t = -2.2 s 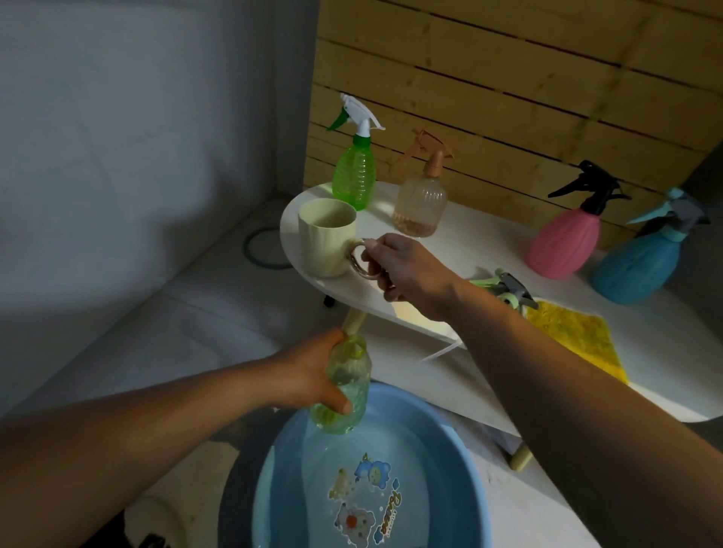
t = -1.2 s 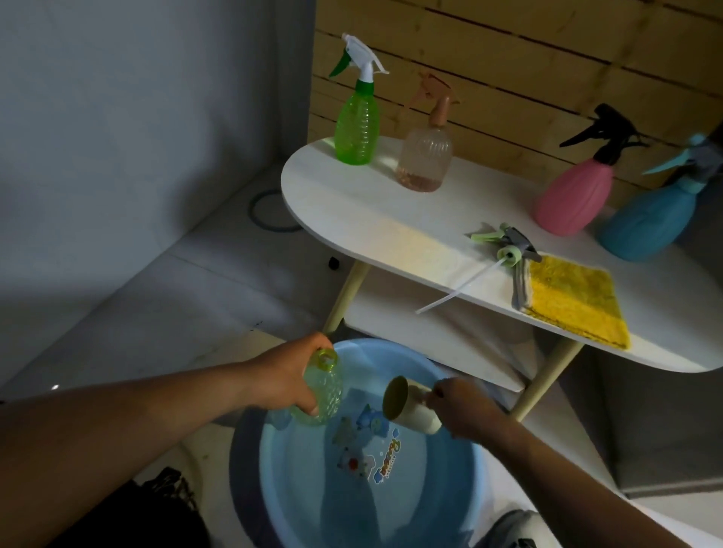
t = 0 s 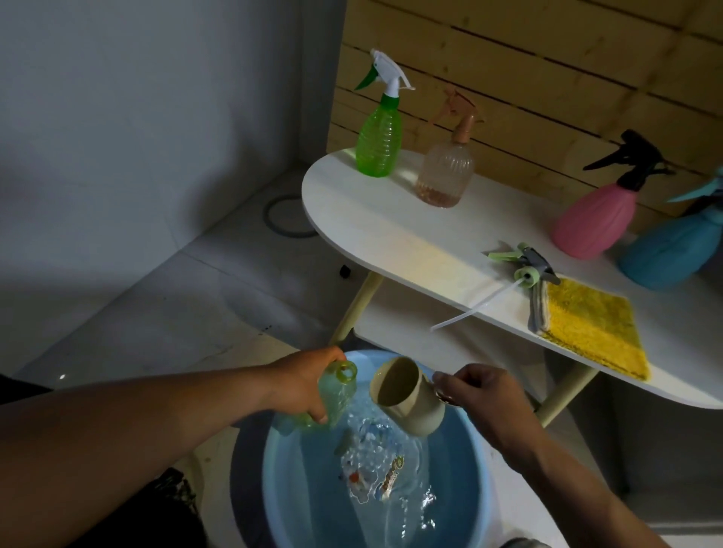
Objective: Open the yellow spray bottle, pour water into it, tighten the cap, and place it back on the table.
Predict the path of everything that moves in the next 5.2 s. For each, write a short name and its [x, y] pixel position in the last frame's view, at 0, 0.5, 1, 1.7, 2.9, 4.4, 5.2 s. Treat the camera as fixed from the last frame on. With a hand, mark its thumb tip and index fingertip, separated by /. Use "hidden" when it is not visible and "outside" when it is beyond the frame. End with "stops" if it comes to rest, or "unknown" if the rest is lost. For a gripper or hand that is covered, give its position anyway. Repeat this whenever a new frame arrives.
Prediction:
translucent yellow-green spray bottle body: [332, 391] [347, 392] [351, 395] [354, 393] [356, 395] [348, 396] [349, 390]
cream mug with gold ring handle: [407, 395] [413, 369] [412, 365] [414, 362] [416, 351] [407, 403] [407, 417]
left hand: [324, 421]/[344, 366] [339, 422]/[360, 361] [345, 424]/[364, 364] [346, 422]/[367, 358] [350, 428]/[372, 368] [344, 420]/[358, 365] [345, 409]/[356, 361]
right hand: [433, 372]/[446, 396] [443, 347]/[459, 371] [436, 346]/[456, 367] [437, 341]/[454, 356] [429, 351]/[450, 356] [422, 381]/[436, 399] [410, 432]/[410, 438]

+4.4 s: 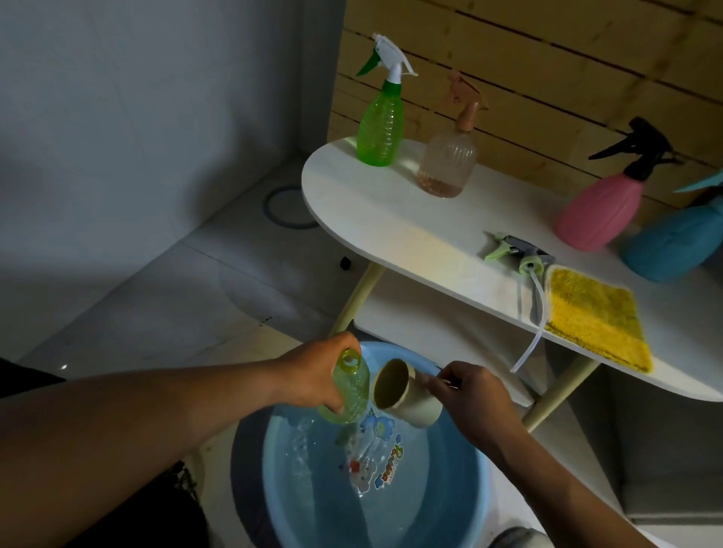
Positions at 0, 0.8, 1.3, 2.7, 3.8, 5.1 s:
cream mug with gold ring handle: [407, 393] [406, 408] [397, 407] [403, 333] [406, 330] [408, 324]
left hand: [344, 410]/[358, 356] [345, 399]/[356, 352] [331, 402]/[345, 357] [352, 402]/[367, 343] [357, 403]/[368, 343] [356, 404]/[371, 352]
right hand: [422, 372]/[436, 390] [409, 423]/[410, 429] [419, 394]/[430, 413] [432, 322]/[449, 333] [428, 321]/[443, 326] [420, 324]/[441, 327]

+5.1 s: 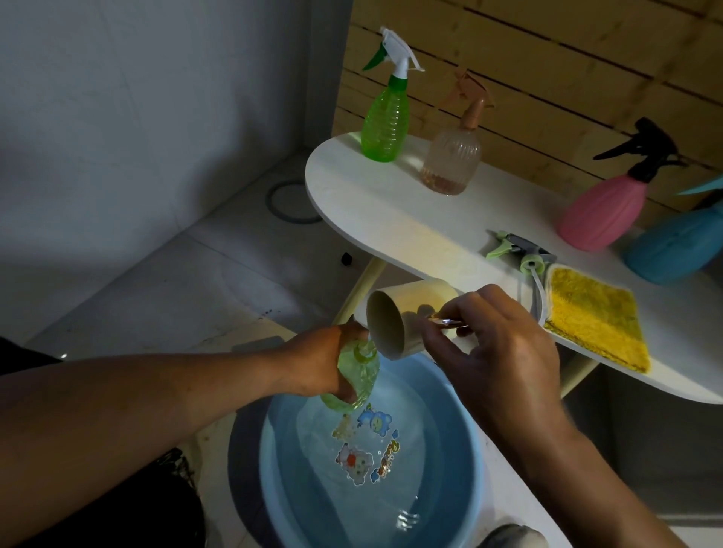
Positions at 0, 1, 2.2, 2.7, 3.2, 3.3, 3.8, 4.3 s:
translucent yellow-green spray bottle body: [356, 374] [356, 375] [334, 383] [326, 385] [338, 385] [341, 385] [348, 380] [351, 379]
cream mug with gold ring handle: [408, 318] [395, 312] [397, 409] [391, 390] [390, 349] [392, 346] [399, 341] [403, 337]
left hand: [354, 398]/[370, 347] [354, 398]/[366, 351] [330, 403]/[341, 355] [326, 408]/[338, 358] [342, 409]/[351, 359] [344, 407]/[353, 358] [348, 403]/[361, 351] [353, 403]/[363, 348]
right hand: [420, 318]/[440, 321] [406, 335]/[420, 342] [400, 420]/[405, 427] [417, 382]/[426, 402] [427, 346]/[443, 370] [428, 345]/[446, 366] [426, 340]/[446, 352] [427, 336]/[445, 343]

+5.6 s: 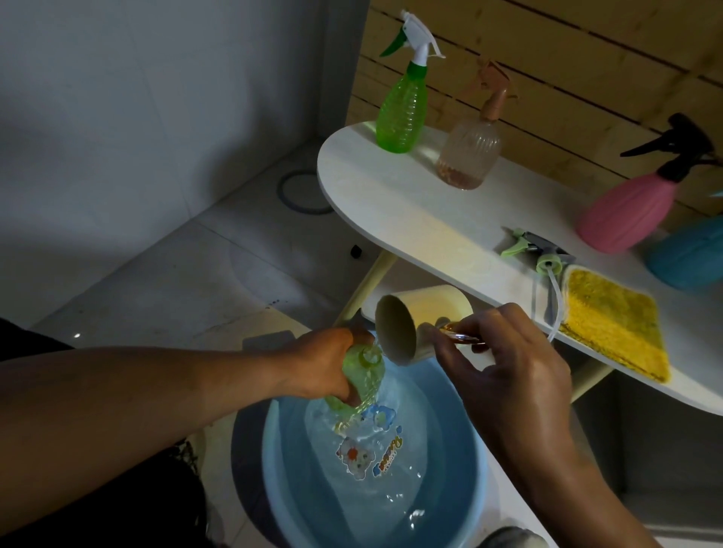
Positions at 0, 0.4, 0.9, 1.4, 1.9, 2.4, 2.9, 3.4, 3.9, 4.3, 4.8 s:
translucent yellow-green spray bottle body: [360, 377] [361, 377] [362, 377] [353, 380] [342, 377] [336, 377] [333, 381] [354, 379] stops
cream mug with gold ring handle: [419, 323] [419, 321] [413, 317] [409, 338] [409, 407] [400, 411] [398, 372] [406, 343] [407, 341] [409, 335] [416, 332]
left hand: [361, 403]/[375, 346] [361, 401]/[376, 345] [359, 399]/[377, 347] [351, 403]/[364, 351] [344, 398]/[353, 348] [336, 398]/[347, 349] [335, 403]/[348, 352] [358, 402]/[366, 359] [357, 403]/[367, 358] [359, 402]/[369, 352] [363, 403]/[369, 345]
right hand: [433, 333]/[453, 334] [433, 336]/[449, 337] [426, 345]/[442, 348] [428, 343]/[445, 355] [420, 405]/[426, 418] [409, 419]/[414, 428] [424, 365]/[437, 384] [442, 340]/[458, 355] [433, 341]/[449, 346] [432, 337]/[447, 339] [436, 336]/[450, 331]

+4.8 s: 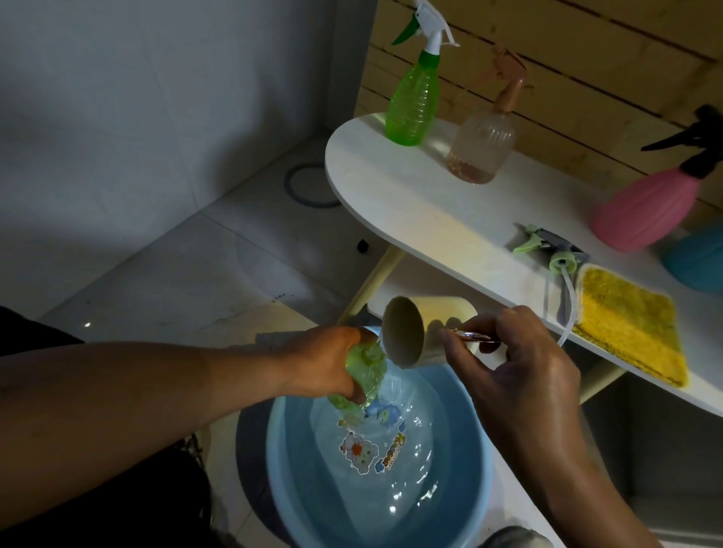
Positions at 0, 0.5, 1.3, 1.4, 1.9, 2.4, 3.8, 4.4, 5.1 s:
translucent yellow-green spray bottle body: [363, 374] [363, 376] [364, 376] [364, 377] [355, 377] [346, 377] [350, 375] [353, 375] [357, 375]
cream mug with gold ring handle: [425, 331] [428, 326] [424, 315] [419, 316] [412, 346] [416, 403] [407, 341] [407, 335] [412, 328]
left hand: [368, 401]/[375, 342] [368, 400]/[376, 340] [369, 403]/[380, 348] [369, 403]/[381, 347] [357, 401]/[370, 349] [347, 395]/[360, 347] [359, 403]/[364, 358] [358, 400]/[366, 353] [365, 399]/[372, 339]
right hand: [445, 336]/[460, 331] [442, 336]/[456, 331] [435, 342]/[445, 347] [432, 348]/[441, 350] [433, 342]/[450, 359] [428, 402]/[429, 405] [440, 341]/[453, 351] [431, 341]/[444, 339] [429, 336]/[441, 331]

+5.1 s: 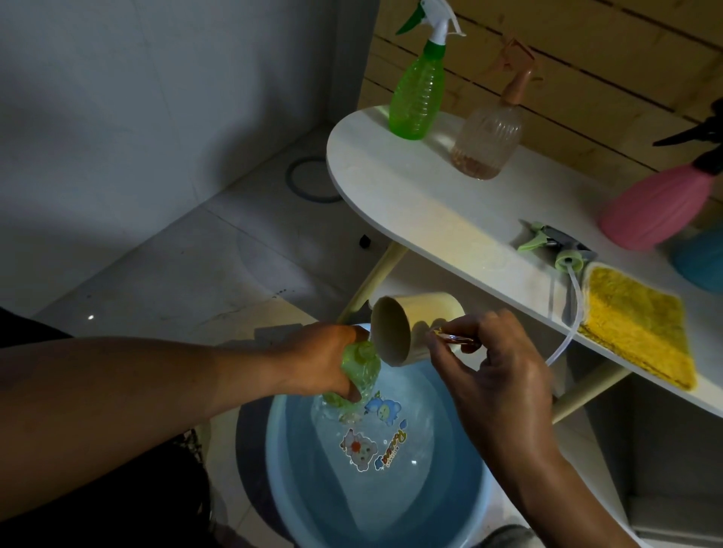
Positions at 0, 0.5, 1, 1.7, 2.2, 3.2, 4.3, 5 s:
translucent yellow-green spray bottle body: [357, 373] [359, 374] [361, 373] [384, 370] [393, 356] [386, 340] [391, 329] [393, 334]
cream mug with gold ring handle: [413, 328] [417, 321] [426, 313] [487, 262] [404, 118] [350, 128] stops
gray and light green spray head with tube: [563, 246] [563, 246] [563, 246] [563, 246] [563, 246] [563, 246] [593, 29] [628, 40]
left hand: [365, 397]/[372, 337] [365, 397]/[370, 334] [365, 396]/[375, 340] [389, 397]/[399, 342] [399, 382]/[418, 316] [391, 364]/[403, 298] [402, 356]/[408, 285] [406, 361]/[412, 288]
right hand: [431, 336]/[443, 330] [426, 336]/[438, 332] [437, 339]/[445, 344] [539, 274]/[551, 283] [464, 140]/[465, 156] [552, 203]/[585, 224] [593, 48]/[575, 108] [624, 84]/[585, 137]

